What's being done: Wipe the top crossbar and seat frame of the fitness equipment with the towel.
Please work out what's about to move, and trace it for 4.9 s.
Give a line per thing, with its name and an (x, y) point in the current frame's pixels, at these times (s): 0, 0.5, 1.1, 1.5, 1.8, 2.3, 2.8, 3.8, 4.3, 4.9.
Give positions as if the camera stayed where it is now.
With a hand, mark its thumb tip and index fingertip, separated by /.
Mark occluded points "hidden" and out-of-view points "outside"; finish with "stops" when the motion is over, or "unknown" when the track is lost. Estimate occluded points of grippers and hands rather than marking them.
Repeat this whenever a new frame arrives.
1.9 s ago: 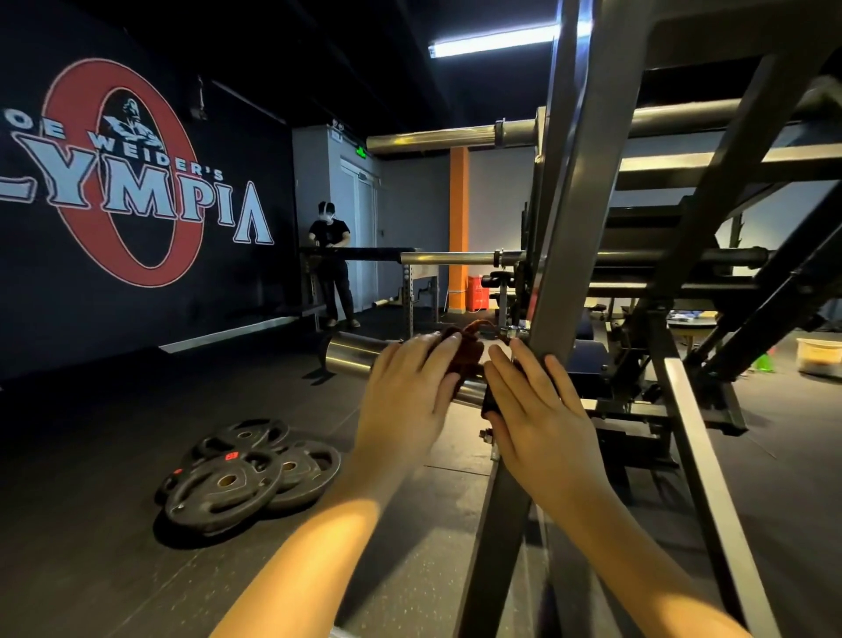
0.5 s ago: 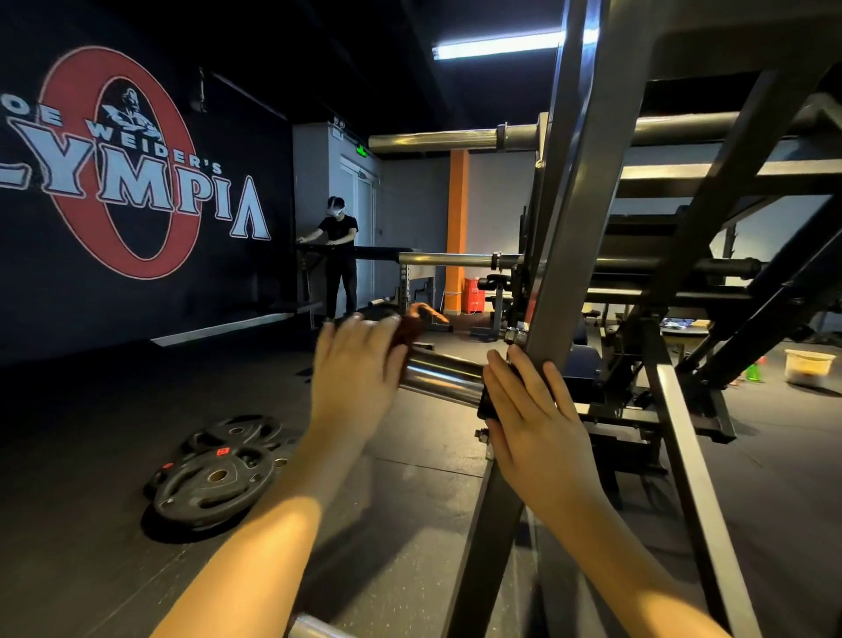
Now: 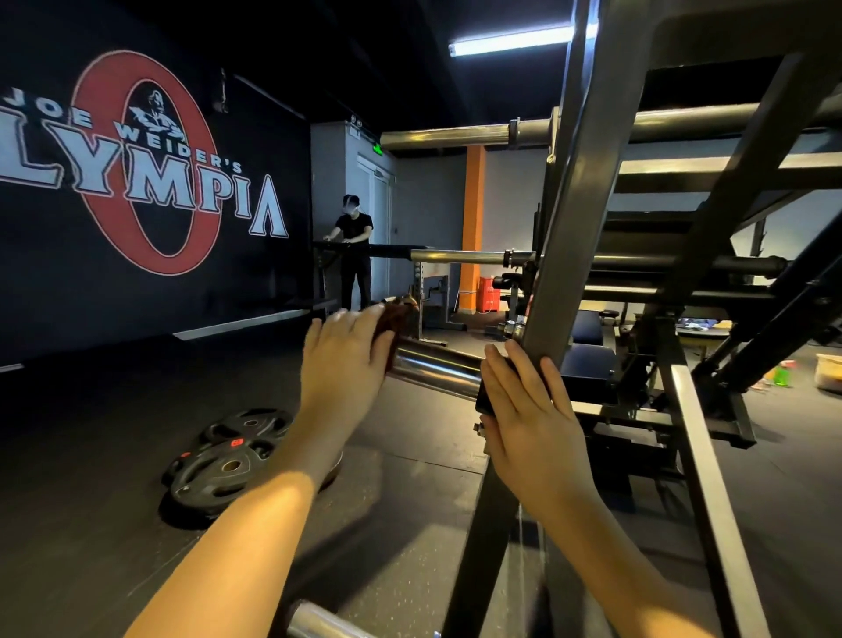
dark red towel: (392, 320) (397, 354) (393, 345) (384, 334) (418, 307) (562, 226) (567, 190) (597, 127) (584, 85) (591, 49)
left hand: (384, 333)/(377, 308) (446, 364)/(446, 331) (429, 344)/(443, 313) (384, 329)/(402, 305) (420, 275)/(441, 259) (561, 220)/(558, 183) (563, 183)/(562, 148) (585, 111)/(589, 81) (584, 57)/(578, 9) (597, 55)/(581, 3)
right hand: (485, 408)/(491, 365) (483, 399)/(491, 353) (482, 401)/(497, 361) (464, 400)/(493, 369) (510, 343)/(532, 292) (555, 331)/(585, 325) (559, 288)/(564, 215) (580, 259)/(591, 195) (611, 75)/outside (582, 27)/outside

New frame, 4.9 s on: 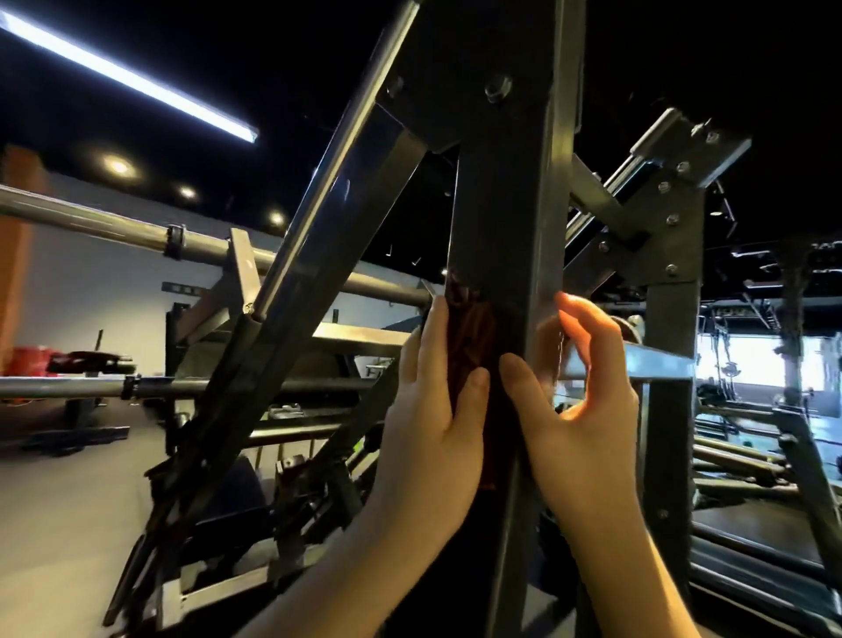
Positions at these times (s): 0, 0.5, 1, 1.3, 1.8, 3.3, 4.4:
dark red towel: (470, 355) (476, 246) (439, 122) (472, 60) (480, 8) (419, 30) (373, 118)
left hand: (481, 370)/(452, 289) (492, 251)/(452, 200) (457, 130)/(414, 95) (493, 37)/(457, 62) outside/(463, 4) (443, 19)/(419, 3) (367, 112)/(364, 97)
right hand: (511, 367)/(550, 295) (500, 329)/(544, 296) (531, 120)/(553, 52) (545, 66)/(567, 3) (551, 20)/outside outside (495, 15)/outside

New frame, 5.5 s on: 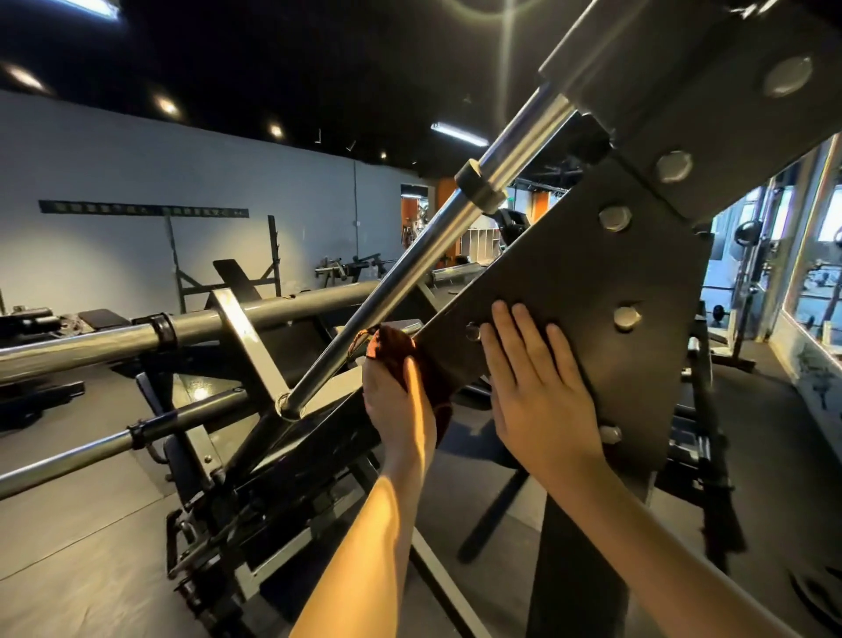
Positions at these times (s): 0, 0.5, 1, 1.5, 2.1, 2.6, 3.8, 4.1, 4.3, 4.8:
dark red towel: (401, 362) (387, 377) (379, 386) (404, 390) (402, 386) (386, 391) (418, 362) (372, 394) (400, 375) (393, 384)
left hand: (406, 355)/(388, 339) (393, 372)/(375, 362) (390, 381)/(375, 377) (393, 386)/(380, 363) (405, 382)/(387, 350) (386, 391)/(369, 361) (430, 370)/(409, 330) (369, 387)/(343, 364) (416, 385)/(389, 350) (406, 396)/(380, 360)
right hand: (498, 380)/(496, 315) (497, 385)/(481, 326) (482, 409)/(460, 357) (466, 392)/(449, 344) stops

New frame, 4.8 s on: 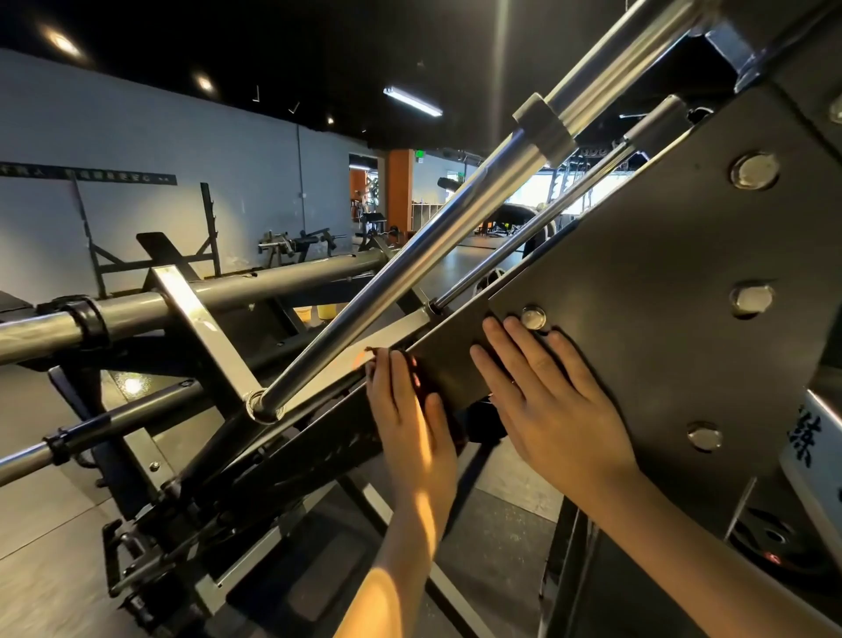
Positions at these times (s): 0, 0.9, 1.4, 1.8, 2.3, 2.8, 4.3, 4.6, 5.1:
dark red towel: (412, 381) (353, 406) (348, 419) (332, 423) (332, 425) (320, 435) (314, 449) (323, 447) (315, 457)
left hand: (427, 395)/(394, 353) (382, 396)/(345, 367) (366, 419)/(332, 392) (350, 429)/(311, 399) (345, 419)/(312, 389) (338, 437)/(306, 412) (329, 449)/(298, 425) (343, 451)/(309, 431) (340, 459)/(299, 438)
right hand: (502, 384)/(482, 330) (445, 379)/(452, 325) (434, 384)/(441, 329) (419, 392)/(424, 337) (420, 391)/(423, 338) (420, 393)/(421, 338) (376, 423)/(363, 376) stops

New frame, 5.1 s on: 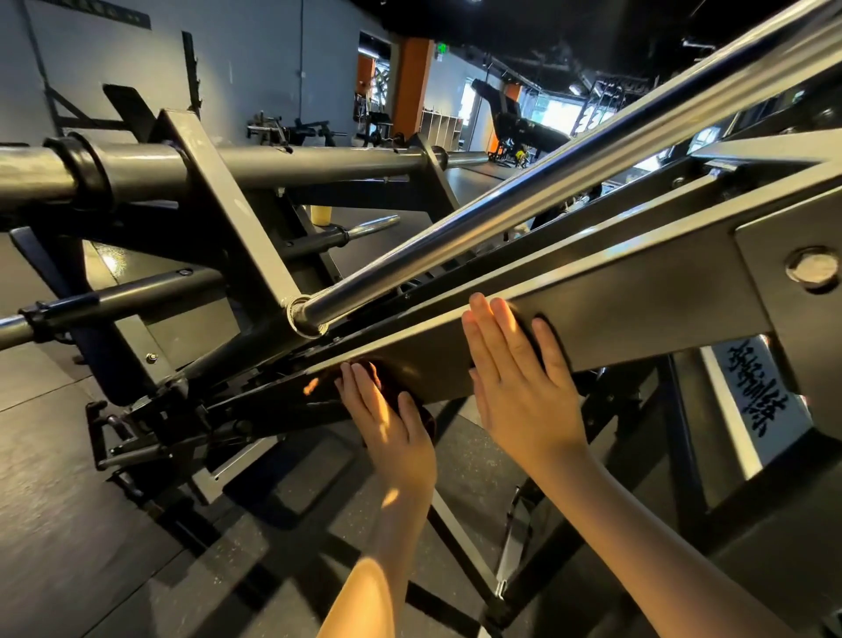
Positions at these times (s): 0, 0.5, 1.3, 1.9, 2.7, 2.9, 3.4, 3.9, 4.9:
dark red towel: (372, 385) (366, 390) (295, 389) (292, 390) (286, 405) (331, 403) (303, 406) (313, 399) (303, 390)
left hand: (401, 392)/(355, 361) (387, 391)/(338, 367) (301, 366)/(269, 374) (302, 371)/(282, 378) (292, 397)/(263, 402) (337, 401)/(295, 395) (309, 391)/(276, 396) (331, 393)/(311, 392) (299, 371)/(295, 376)
right hand: (470, 361)/(473, 303) (470, 361)/(470, 301) (432, 386)/(414, 330) (428, 384)/(410, 328) stops

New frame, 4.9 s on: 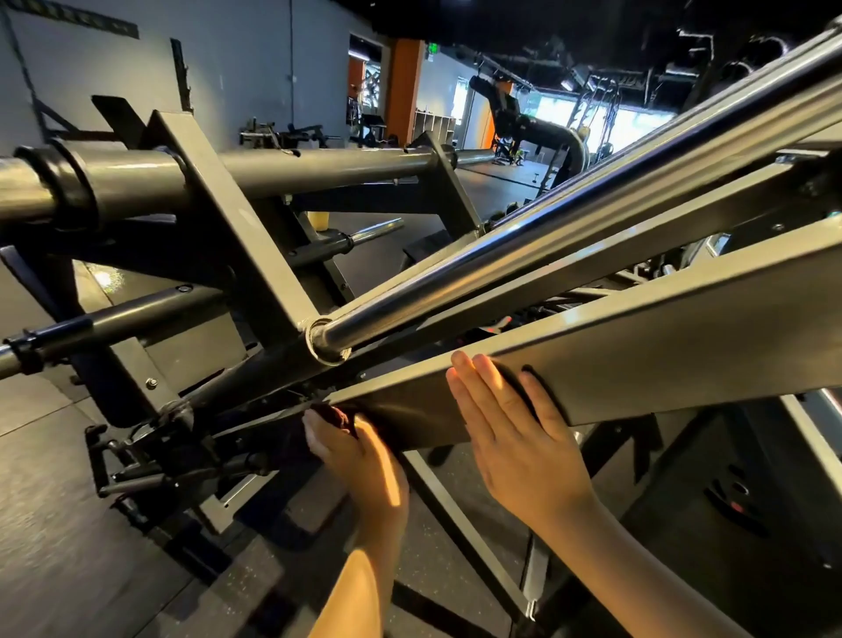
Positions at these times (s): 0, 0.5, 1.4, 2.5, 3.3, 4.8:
dark red towel: (325, 424) (315, 421) (331, 418) (363, 327) (372, 308) (390, 310)
left hand: (321, 404)/(315, 407) (332, 403)/(292, 411) (346, 400)/(316, 401) (332, 284)/(339, 263) (366, 291)/(359, 266) (376, 272)/(392, 250)
right hand: (470, 420)/(455, 362) (467, 419)/(454, 361) (471, 422)/(450, 364) (472, 364)/(463, 300) (455, 298)/(457, 248) (483, 299)/(469, 232)

